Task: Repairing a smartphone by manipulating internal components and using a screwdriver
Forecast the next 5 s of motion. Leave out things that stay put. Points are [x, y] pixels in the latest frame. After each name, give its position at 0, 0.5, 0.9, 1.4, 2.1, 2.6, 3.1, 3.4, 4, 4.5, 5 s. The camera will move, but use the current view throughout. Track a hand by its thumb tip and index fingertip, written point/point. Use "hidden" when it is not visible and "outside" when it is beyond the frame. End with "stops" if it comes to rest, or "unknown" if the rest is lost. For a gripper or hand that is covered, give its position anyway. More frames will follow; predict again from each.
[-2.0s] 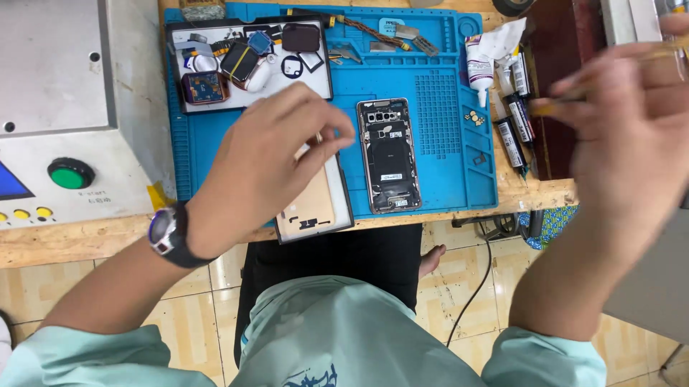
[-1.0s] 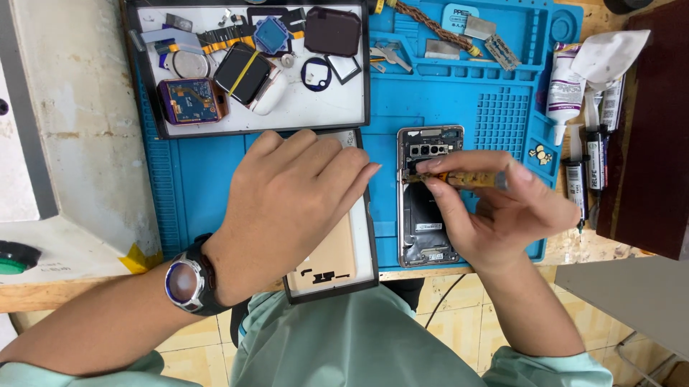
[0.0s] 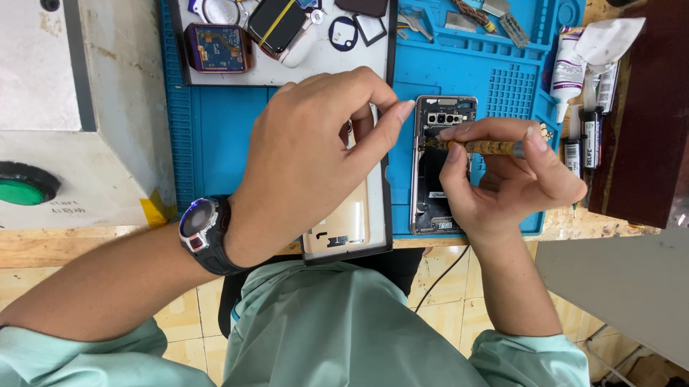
yellow patterned screwdriver: [479, 146] [469, 142] [480, 142] [468, 149] [469, 141] [479, 141] hidden hidden hidden [480, 129] [499, 130]
left hand: [404, 107]/[379, 130] [422, 127]/[405, 132] [484, 200]/[504, 68] [461, 164]/[480, 89] [445, 143]/[451, 125] [435, 137]/[435, 137] [449, 135]/[467, 120] [466, 119]/[475, 103] [454, 131]/[460, 129] [457, 141]/[460, 128] [432, 132]/[433, 134]
right hand: [456, 137]/[531, 144] [461, 154]/[525, 132] [497, 165]/[518, 134] [487, 166]/[511, 145] [444, 153]/[518, 119] [445, 166]/[517, 127] [466, 166]/[511, 146] [453, 165]/[494, 143] [462, 151]/[465, 127] [469, 138]/[487, 86] [467, 152]/[521, 112]

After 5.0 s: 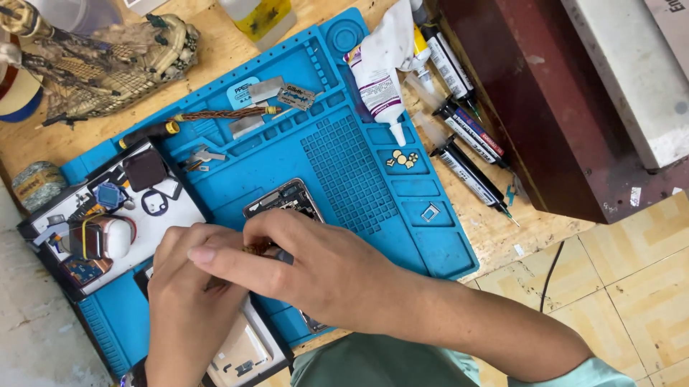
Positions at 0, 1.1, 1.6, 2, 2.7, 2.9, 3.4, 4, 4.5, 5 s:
yellow patterned screwdriver: [254, 248] [293, 196] [262, 219] [266, 218] [258, 248] [230, 280] [214, 322] [228, 296] [237, 283] [260, 249]
left hand: [250, 248]/[250, 250] [235, 257]/[224, 254] [176, 299]/[166, 300] [196, 301]/[190, 300] [166, 290]/[163, 301] [96, 311]/[106, 311] outside/[160, 318] outside/[133, 278] [134, 378]/[123, 251] [120, 326]/[120, 239]
right hand: [256, 272]/[207, 257] [278, 222]/[292, 157] [262, 231]/[259, 182] [272, 227]/[256, 183] [267, 243]/[245, 244] [244, 281]/[218, 272] [230, 333]/[211, 289] [245, 299]/[226, 273] [250, 276]/[226, 265] [262, 254]/[243, 224]

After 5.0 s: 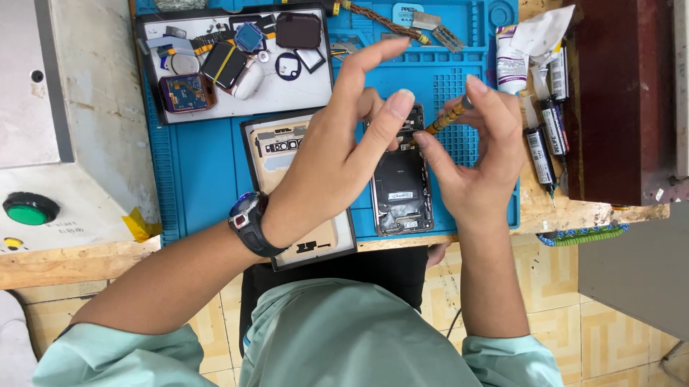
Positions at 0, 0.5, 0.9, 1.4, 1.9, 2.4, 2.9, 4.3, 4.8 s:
yellow patterned screwdriver: [445, 118] [489, 121] [478, 107] [472, 106] [460, 120] [466, 130] [477, 123] hidden hidden
left hand: [404, 103]/[402, 44] [420, 164]/[409, 149] [376, 162]/[363, 160] [298, 168]/[262, 187] [305, 164]/[258, 179] [339, 139]/[317, 135] [364, 131]/[345, 127] [518, 139]/[478, 57] [545, 138]/[470, 63]
right hand: [420, 131]/[473, 84] [462, 127]/[547, 87] [454, 114]/[518, 72] [447, 115]/[507, 71] [432, 125]/[486, 92] [432, 125]/[498, 115] [433, 129]/[505, 103] [461, 139]/[479, 110] [470, 131]/[473, 106]

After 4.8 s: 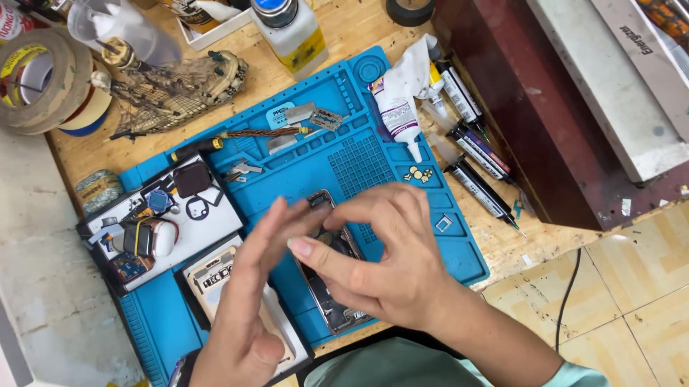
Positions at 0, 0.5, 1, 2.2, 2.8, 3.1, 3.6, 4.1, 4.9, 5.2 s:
yellow patterned screwdriver: hidden hidden hidden [328, 217] [301, 241] [307, 229] [293, 253] [291, 258] [319, 221] [342, 221]
left hand: [262, 348]/[277, 206] [265, 318]/[282, 215] [244, 308]/[274, 224] [250, 300]/[228, 302] [244, 311]/[226, 321] [219, 271]/[217, 261] [219, 327]/[255, 217] [245, 304]/[269, 229] [186, 294]/[221, 231] [269, 264]/[258, 239]
right hand: [320, 257]/[296, 245] [319, 249]/[297, 244] [321, 242]/[302, 221] [323, 218]/[332, 194] [298, 239]/[291, 236] [311, 229]/[304, 217] [304, 268]/[296, 235] [303, 266]/[294, 237] [314, 234]/[320, 199] [329, 223]/[364, 192]

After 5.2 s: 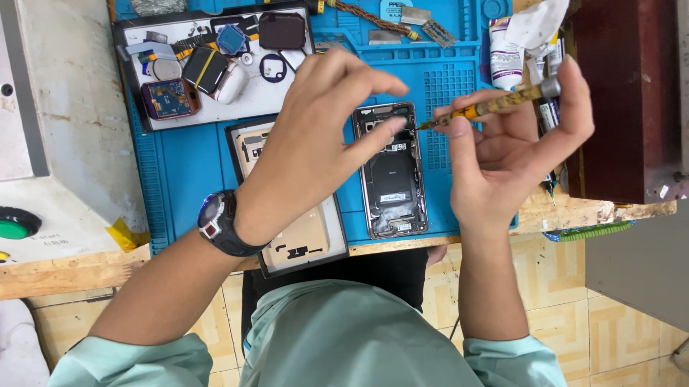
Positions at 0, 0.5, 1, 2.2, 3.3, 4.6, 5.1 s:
yellow patterned screwdriver: [492, 106] [418, 101] [387, 114] [360, 121] [368, 113] hidden hidden
left hand: [403, 124]/[404, 94] [294, 158]/[289, 162] [245, 162]/[260, 183] [328, 92]/[346, 42] [288, 72]/[322, 61] [299, 172]/[283, 173] [354, 191]/[330, 166]
right hand: [457, 111]/[563, 72] [396, 115]/[460, 68] [370, 129]/[408, 94] [386, 137]/[380, 81] [359, 121]/[377, 81] unknown

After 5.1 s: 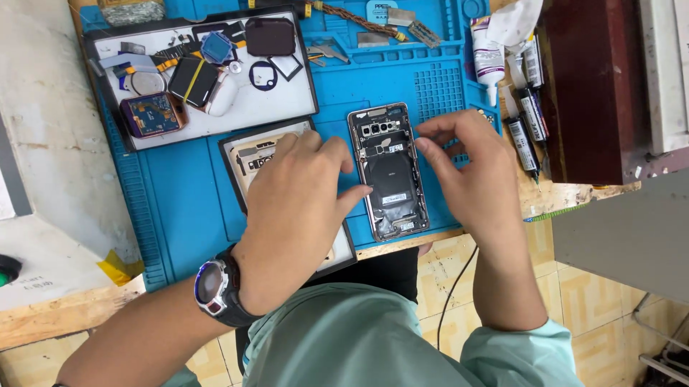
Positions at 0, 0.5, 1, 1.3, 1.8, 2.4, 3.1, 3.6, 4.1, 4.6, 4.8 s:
left hand: [366, 197]/[341, 174] [360, 192]/[340, 169] [361, 192]/[335, 170] [362, 195]/[338, 168] [364, 194]/[338, 170] [366, 191]/[343, 163] [363, 175]/[347, 156] [368, 178]/[361, 167] [364, 174]/[354, 184] [367, 168]/[356, 170] [357, 165]/[354, 180]
right hand: [422, 142]/[421, 134] [411, 134]/[410, 130] [367, 154]/[359, 145] [363, 152]/[359, 144] [360, 149]/[360, 146] [362, 144]/[364, 140] [392, 165]/[380, 143] [397, 165]/[397, 153] [389, 142]/[386, 139] [388, 140]/[394, 144] [387, 140]/[391, 143]

